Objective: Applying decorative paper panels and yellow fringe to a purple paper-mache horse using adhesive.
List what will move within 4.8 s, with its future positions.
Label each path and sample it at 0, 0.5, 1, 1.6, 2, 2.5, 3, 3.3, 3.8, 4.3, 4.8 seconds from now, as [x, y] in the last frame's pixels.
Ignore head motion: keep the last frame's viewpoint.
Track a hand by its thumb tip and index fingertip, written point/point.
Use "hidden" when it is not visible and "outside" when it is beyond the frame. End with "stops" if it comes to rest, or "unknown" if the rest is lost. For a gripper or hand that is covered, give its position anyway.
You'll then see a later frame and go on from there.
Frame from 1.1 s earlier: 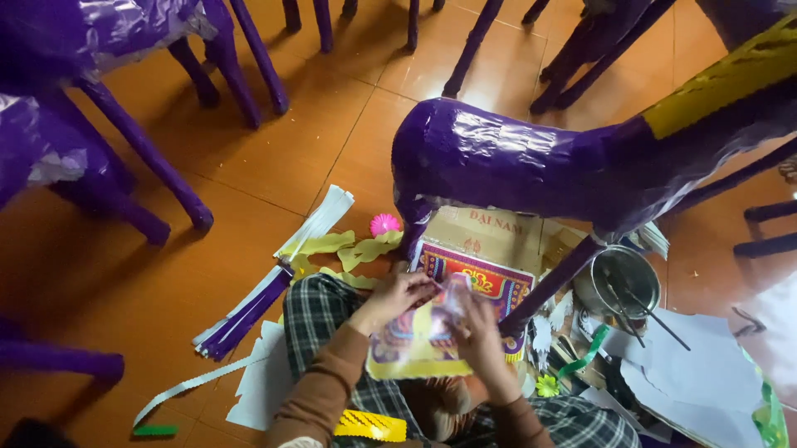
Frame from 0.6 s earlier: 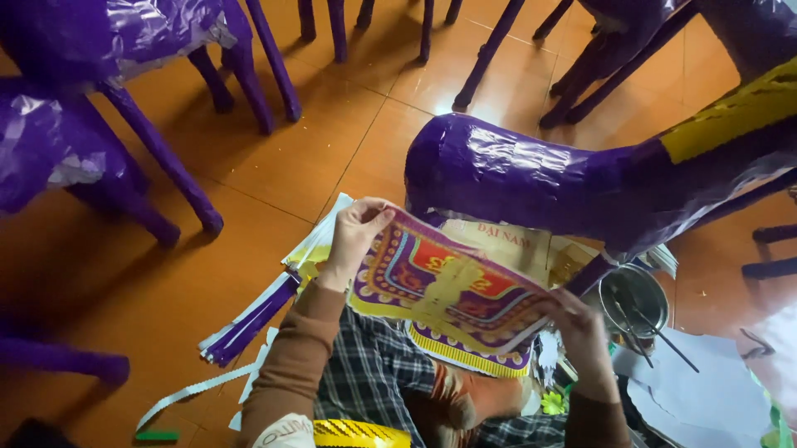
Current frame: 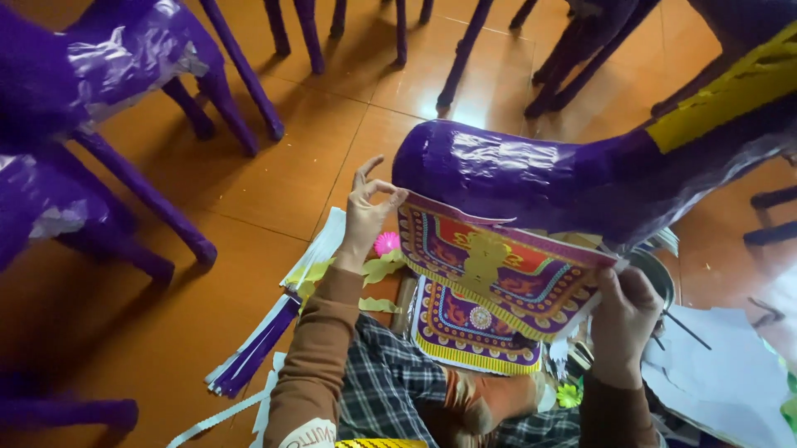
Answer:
ornate purple and red paper saddle panel with yellow cutout: [488, 264] [493, 251] [496, 249] [494, 247] stops
left hand: [405, 190]/[399, 198] [411, 192]/[403, 195] [412, 192]/[396, 190] [544, 194]/[528, 149] [538, 197]/[530, 153] [508, 209]/[530, 160] [506, 212]/[531, 159] [506, 212]/[530, 158] [511, 210]/[531, 159] [507, 229]/[532, 159] [506, 227]/[531, 161]
right hand: [605, 268]/[600, 268] [611, 248]/[620, 252] [614, 243]/[619, 252] [616, 239]/[623, 246] [613, 236]/[623, 248] [614, 238]/[622, 251] [614, 237]/[624, 251] [614, 237]/[624, 250] [614, 237]/[623, 250] [612, 239]/[622, 253] [614, 238]/[644, 248]

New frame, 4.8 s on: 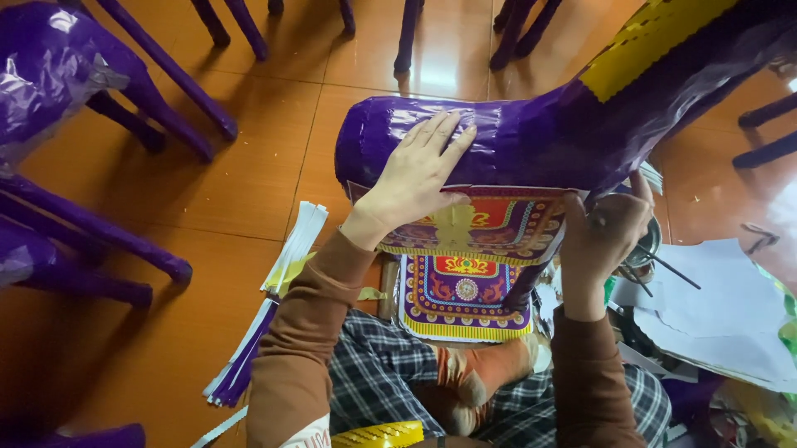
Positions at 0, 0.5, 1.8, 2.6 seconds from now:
left hand: [464, 201]/[476, 128] [464, 200]/[475, 116] [369, 173]/[356, 103] [244, 269]/[244, 271]
right hand: [575, 197]/[605, 205] [493, 220]/[472, 203] [447, 175]/[452, 126] [430, 309]/[428, 309]

